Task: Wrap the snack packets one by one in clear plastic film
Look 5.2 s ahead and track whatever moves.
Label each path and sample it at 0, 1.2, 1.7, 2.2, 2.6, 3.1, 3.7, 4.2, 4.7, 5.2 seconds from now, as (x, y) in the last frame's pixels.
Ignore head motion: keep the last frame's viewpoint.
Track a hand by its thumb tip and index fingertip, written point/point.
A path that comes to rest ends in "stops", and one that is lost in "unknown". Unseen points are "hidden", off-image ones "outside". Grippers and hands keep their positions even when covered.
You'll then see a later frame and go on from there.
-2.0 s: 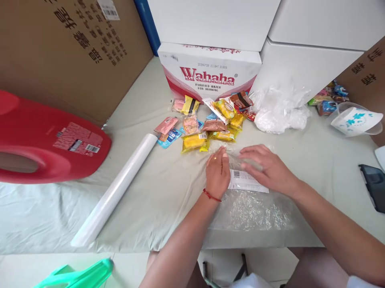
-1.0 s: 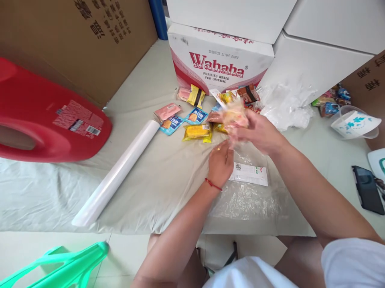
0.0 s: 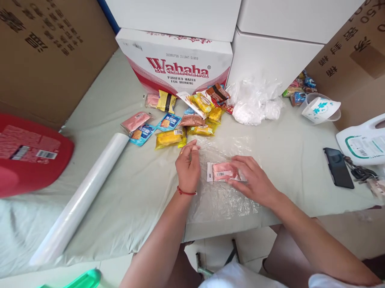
clear plastic film sheet: (224, 192) (227, 166) (224, 156) (222, 157) (222, 156) (227, 156) (230, 160) (222, 166) (216, 169) (219, 170)
left hand: (196, 147)/(202, 148) (191, 199)/(195, 205) (179, 152)/(176, 151) (205, 185)/(191, 144) (185, 172)/(185, 167) (220, 179)/(231, 173) (221, 173)/(229, 166) (199, 163)/(199, 143) (179, 172)/(186, 175) (197, 165)/(206, 149)
right hand: (230, 182)/(227, 168) (263, 181)/(262, 184) (253, 160)/(254, 163) (254, 162)/(253, 165) (253, 161)/(253, 164) (249, 143)/(246, 143) (229, 148)/(230, 148) (235, 186)/(228, 187) (236, 186)/(231, 189) (228, 180)/(220, 166)

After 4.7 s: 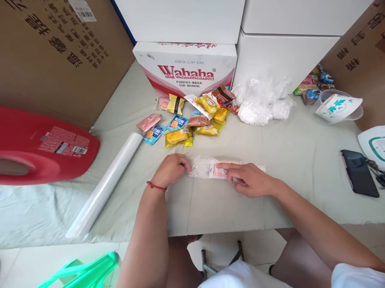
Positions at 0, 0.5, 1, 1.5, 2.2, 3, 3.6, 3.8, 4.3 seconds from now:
clear plastic film sheet: (220, 168) (221, 169) (216, 171) (220, 169) (205, 169) (232, 167) (234, 173) (234, 174) (226, 161)
white snack packet: (214, 169) (212, 168) (211, 170) (210, 170) hidden hidden (237, 180) (234, 177) (226, 161)
pink snack packet: (223, 170) (220, 171) (216, 171) (216, 170) hidden hidden (233, 172) (232, 174) hidden
left hand: (185, 169)/(191, 173) (201, 163)/(210, 148) (196, 172)/(200, 148) (202, 172)/(198, 149) (197, 156)/(194, 157) (222, 163)/(226, 172) (230, 168)/(217, 165) (231, 171)/(220, 169) (236, 184)/(243, 184)
right hand: (238, 186)/(233, 188) (230, 179)/(223, 165) (226, 181)/(217, 169) (230, 169)/(227, 170) (215, 176)/(209, 176) (229, 187)/(222, 179) (250, 175)/(251, 176) (248, 172)/(253, 176) (242, 163)/(233, 160)

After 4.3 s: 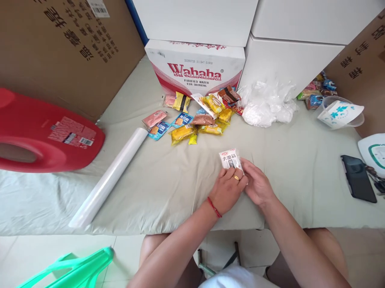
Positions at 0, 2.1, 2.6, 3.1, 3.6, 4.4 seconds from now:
clear plastic film sheet: (230, 160) (339, 136) stops
white snack packet: (230, 160) (339, 136) stops
clear plastic film sheet: hidden hidden (261, 139) (241, 154) (245, 159) (243, 160)
left hand: (238, 183)/(245, 183) (218, 176)/(221, 179) (224, 171)/(227, 172) (235, 167)/(236, 156) (245, 170)/(243, 162) (235, 160)/(232, 166)
right hand: (246, 162)/(236, 159) (287, 120)/(284, 118) (266, 135)/(270, 140) (245, 160)/(249, 158) (249, 154)/(249, 158) (259, 154)/(260, 156)

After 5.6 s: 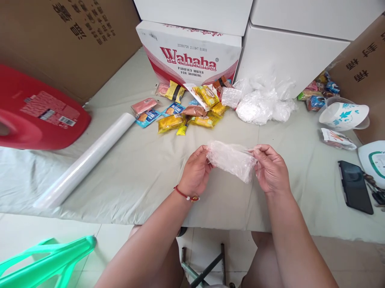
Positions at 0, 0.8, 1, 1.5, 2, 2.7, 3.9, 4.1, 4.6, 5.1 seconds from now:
clear plastic film sheet: (231, 160) (226, 160) (232, 167) (239, 167) (242, 165) (235, 157) (247, 155) (246, 155) (237, 160) (234, 160)
left hand: (215, 146)/(212, 153) (222, 153)/(218, 159) (223, 153)/(223, 159) (223, 155)/(221, 154) (215, 150)/(214, 152) (204, 157)/(196, 156) (219, 158)/(211, 161) (207, 157)/(201, 159) (209, 159)/(209, 166) (234, 176)/(228, 181)
right hand: (254, 150)/(256, 150) (233, 161)/(235, 149) (252, 150)/(250, 151) (260, 152)/(259, 156) (260, 151)/(260, 154) (269, 148)/(271, 151) (296, 159)/(294, 163) (302, 157)/(301, 159) (275, 151)/(277, 152) (267, 154)/(271, 156)

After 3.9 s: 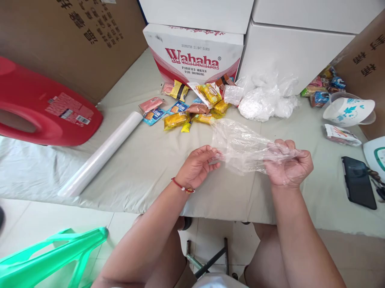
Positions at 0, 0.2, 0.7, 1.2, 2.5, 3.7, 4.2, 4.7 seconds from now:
clear plastic film sheet: (248, 149) (247, 149) (238, 154) (236, 155) (221, 159) (236, 154) (233, 156) (242, 155)
left hand: (221, 151)/(213, 155) (209, 150)/(204, 153) (212, 153)/(211, 160) (236, 170)/(230, 174) (194, 143)/(185, 145) (210, 156)/(208, 154) (214, 159)/(200, 142) (213, 170)/(207, 151)
right hand: (295, 152)/(293, 157) (301, 151)/(301, 154) (275, 146)/(277, 147) (267, 148)/(271, 151) (253, 144)/(253, 151) (247, 162)/(246, 165) (230, 175)/(234, 179) (269, 180)/(255, 183)

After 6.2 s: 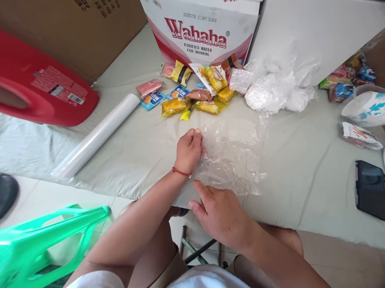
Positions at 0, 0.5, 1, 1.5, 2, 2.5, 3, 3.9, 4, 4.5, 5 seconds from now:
clear plastic film sheet: (232, 156) (231, 159) (227, 161) (216, 163) (217, 157) (220, 159) (209, 162) (188, 157) stops
pink snack packet: (149, 87) (149, 87) (149, 87) (149, 87) (149, 87) (149, 87) (149, 87) (141, 89) (146, 92) (149, 98) (145, 75)
blue snack packet: (153, 100) (153, 100) (153, 100) (153, 100) (153, 100) (153, 100) (153, 100) (153, 100) (153, 100) (149, 107) (126, 73)
left hand: (201, 130)/(202, 141) (203, 130)/(201, 142) (203, 133)/(197, 144) (192, 126)/(184, 125) (191, 107)/(194, 125) (206, 121)/(209, 127) (214, 132)/(217, 132) (209, 129)/(213, 113) (209, 129)/(213, 117) (208, 131)/(213, 121) (207, 131)/(212, 122)
right hand: (192, 201)/(193, 183) (206, 179)/(196, 176) (203, 167)/(199, 164) (181, 172)/(183, 154) (184, 168)/(185, 151) (172, 193)/(174, 170) (214, 158)/(215, 141) (151, 92)/(137, 86) (150, 95)/(141, 82) (155, 102)/(142, 91) (142, 77)/(140, 68)

